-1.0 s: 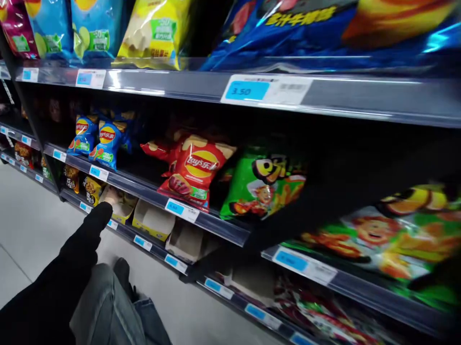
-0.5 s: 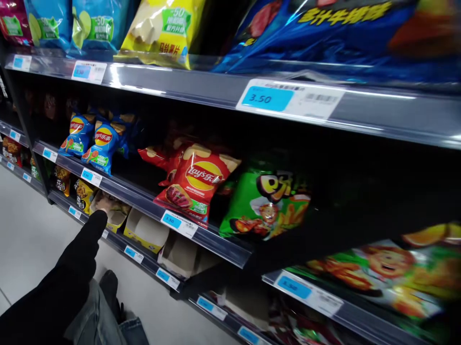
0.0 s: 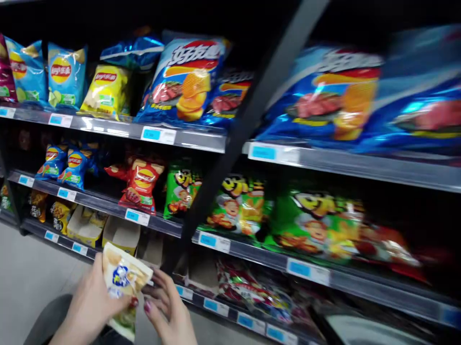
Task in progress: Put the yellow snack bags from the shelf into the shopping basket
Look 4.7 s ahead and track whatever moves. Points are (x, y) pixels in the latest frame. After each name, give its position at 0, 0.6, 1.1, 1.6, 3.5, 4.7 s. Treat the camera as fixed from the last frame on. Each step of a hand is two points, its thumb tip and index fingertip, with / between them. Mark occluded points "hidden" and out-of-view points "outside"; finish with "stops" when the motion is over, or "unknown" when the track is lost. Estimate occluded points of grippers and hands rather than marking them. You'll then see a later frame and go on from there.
pale yellow snack bag: (125, 286) outside (171, 339) outside outside outside
left hand: (121, 287)/(109, 260) outside outside outside outside outside

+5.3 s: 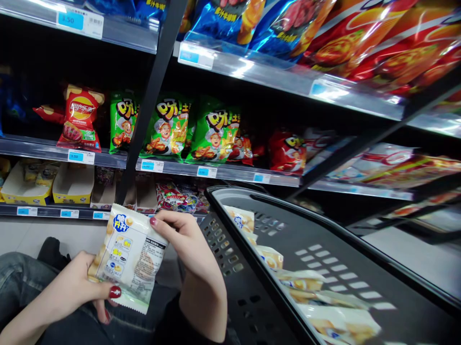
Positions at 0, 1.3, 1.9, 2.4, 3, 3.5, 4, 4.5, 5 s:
pale yellow snack bag: (131, 257) (142, 244) (146, 253) (146, 254) (121, 245) (126, 252) (124, 254) (122, 245) (151, 298)
left hand: (119, 286)/(116, 283) (109, 277)/(104, 241) (104, 285)/(114, 263) (104, 285)/(113, 263) (120, 263)/(132, 253) (125, 279)/(145, 280) (126, 284)/(145, 281) (121, 270)/(140, 271) (106, 334)/(130, 310)
right hand: (150, 218)/(156, 235) (165, 212)/(155, 206) (168, 215)/(156, 209) (166, 216)/(156, 210) (142, 218)/(138, 215) (137, 216)/(140, 224) (135, 216)/(138, 223) (135, 209)/(136, 216) (151, 250)/(157, 255)

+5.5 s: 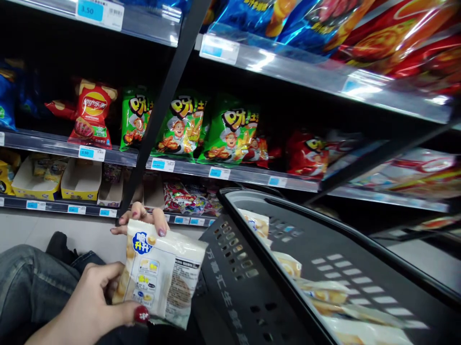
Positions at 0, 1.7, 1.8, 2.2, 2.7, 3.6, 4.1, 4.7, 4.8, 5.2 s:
pale yellow snack bag: (160, 274) (135, 218) (137, 220) (133, 232) (139, 230) (144, 236) (132, 235) (138, 234) (142, 231) (150, 198)
pale yellow snack bag: hidden hidden (46, 177) (102, 236) (114, 235) (116, 232) (111, 225) (108, 225) (113, 228) (128, 238)
right hand: (162, 229)/(151, 231) (137, 201)/(148, 188) (139, 199)/(149, 184) (121, 211)/(113, 214) (123, 203)/(123, 218) (132, 201)/(129, 214) (129, 197)/(124, 218) (133, 196)/(133, 216) (136, 196)/(137, 215) (150, 196)/(147, 217)

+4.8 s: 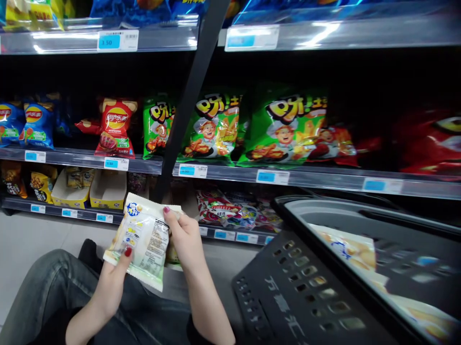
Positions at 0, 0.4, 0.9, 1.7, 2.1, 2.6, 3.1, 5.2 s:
pale yellow snack bag: (172, 247) (179, 210) (157, 210) (175, 213) (200, 246) (161, 245) (167, 239) hidden
pale yellow snack bag: (140, 241) (156, 254) (158, 260) (162, 259) (164, 248) (134, 239) (129, 225) (162, 237)
left hand: (130, 245)/(132, 229) (153, 268)/(166, 305) (152, 295)/(158, 301) (152, 282)/(157, 318) (148, 265)/(148, 263) (128, 253)/(126, 227) (113, 232)/(112, 217) (83, 168)/(84, 167)
right hand: (163, 207)/(166, 228) (179, 208)/(177, 232) (173, 210)/(178, 232) (195, 217)/(197, 245) (197, 211)/(207, 244) (162, 211)/(150, 227) (175, 204)/(159, 210) (163, 229)/(157, 228)

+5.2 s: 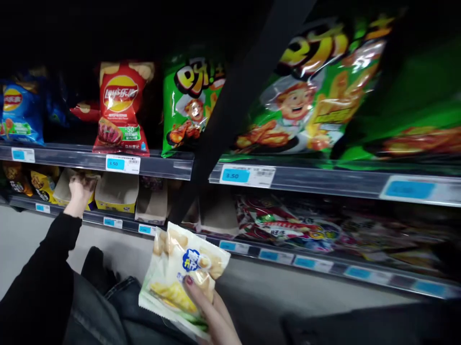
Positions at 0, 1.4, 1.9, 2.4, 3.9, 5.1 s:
pale yellow snack bag: (183, 280) (225, 294) (236, 290) (239, 279) (271, 299) (225, 311)
pale yellow snack bag: (85, 182) (172, 315) (182, 334) (188, 342) (197, 339) (138, 263)
left hand: (80, 167)/(82, 164) outside/(146, 280) outside outside outside/(144, 300) (124, 283)/(129, 258)
right hand: (185, 272)/(176, 256) (223, 303)/(198, 285) (231, 294)/(210, 288) (255, 320)/(215, 290) (291, 339)/(235, 302) (279, 326)/(210, 275)

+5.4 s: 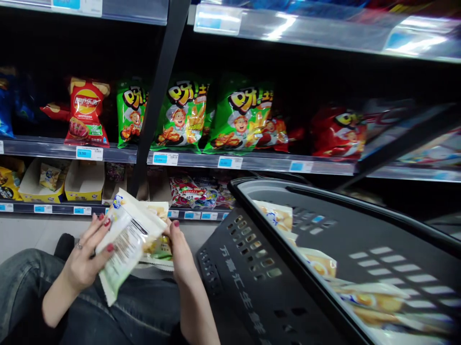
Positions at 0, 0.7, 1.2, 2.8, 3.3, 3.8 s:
pale yellow snack bag: (157, 230) (155, 211) (155, 209) hidden hidden hidden
pale yellow snack bag: (128, 241) (139, 245) (138, 249) (151, 223) (155, 220) (153, 224)
pale yellow snack bag: (50, 175) (50, 175) (50, 175) (50, 175) (53, 174) (38, 181)
left hand: (106, 252)/(110, 243) (126, 262)/(122, 253) (116, 265)/(130, 273) (60, 182)/(53, 179) (56, 175)/(51, 174) (32, 176)/(34, 175)
right hand: (173, 220)/(144, 219) (159, 218)/(146, 217) (161, 222)/(146, 214) (145, 218)/(150, 215) stops

